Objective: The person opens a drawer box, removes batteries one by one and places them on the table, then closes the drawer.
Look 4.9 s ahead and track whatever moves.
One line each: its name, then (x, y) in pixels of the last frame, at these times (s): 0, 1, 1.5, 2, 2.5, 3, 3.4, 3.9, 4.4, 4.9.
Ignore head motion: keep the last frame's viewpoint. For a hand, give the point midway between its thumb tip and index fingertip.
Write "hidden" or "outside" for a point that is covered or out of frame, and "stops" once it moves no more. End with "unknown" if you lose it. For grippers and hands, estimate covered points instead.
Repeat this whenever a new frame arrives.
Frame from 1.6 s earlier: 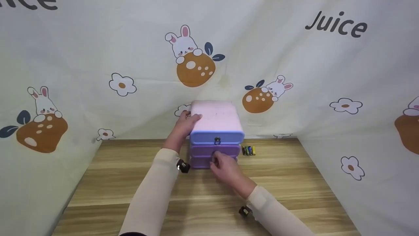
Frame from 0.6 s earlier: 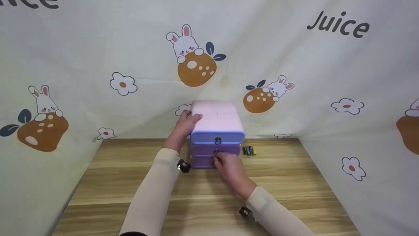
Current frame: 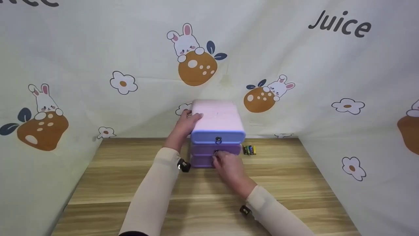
right hand: (212, 159) (213, 176) (209, 174) (210, 173) (210, 172) (212, 171) (213, 173) (213, 176) (212, 179) (215, 183)

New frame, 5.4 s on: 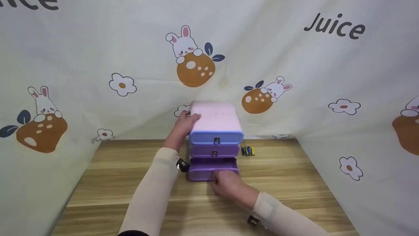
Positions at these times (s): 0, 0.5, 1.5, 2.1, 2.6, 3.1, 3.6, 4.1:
purple plastic drawer: (209, 171) (210, 172) (213, 175) (213, 177) (214, 179) stops
right hand: (214, 185) (214, 190) (214, 200) (215, 204) (217, 207) (219, 212) (219, 214) (219, 216)

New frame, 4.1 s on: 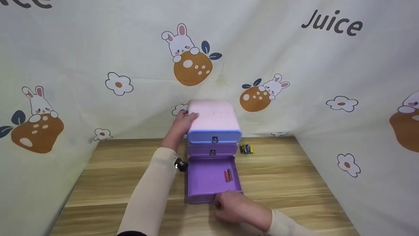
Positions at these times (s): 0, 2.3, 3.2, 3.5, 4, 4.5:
red battery: (227, 176) hidden hidden hidden hidden (216, 164)

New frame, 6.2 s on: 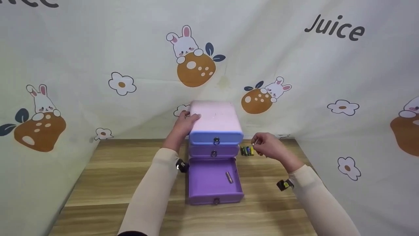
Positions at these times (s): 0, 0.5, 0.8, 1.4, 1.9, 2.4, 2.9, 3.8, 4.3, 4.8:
red battery: (254, 143) (258, 138) (258, 137) (260, 136) (258, 135) (257, 138) (257, 143) (255, 149) stops
right hand: (251, 148) (253, 143) (252, 142) (254, 140) (253, 139) (252, 142) (253, 147) (252, 150) stops

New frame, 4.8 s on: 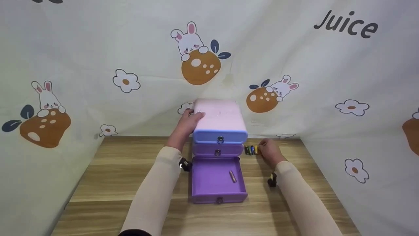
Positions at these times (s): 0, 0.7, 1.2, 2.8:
right hand: (257, 149) (259, 149) (254, 153) (222, 174)

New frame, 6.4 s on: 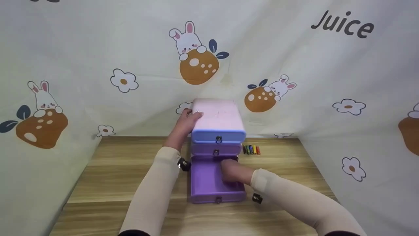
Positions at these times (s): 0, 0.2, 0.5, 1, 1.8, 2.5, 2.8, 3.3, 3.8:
gray and copper battery: (228, 178) (226, 175) (221, 169) (222, 168) (228, 167) (238, 162) (241, 159) (248, 156) (257, 151)

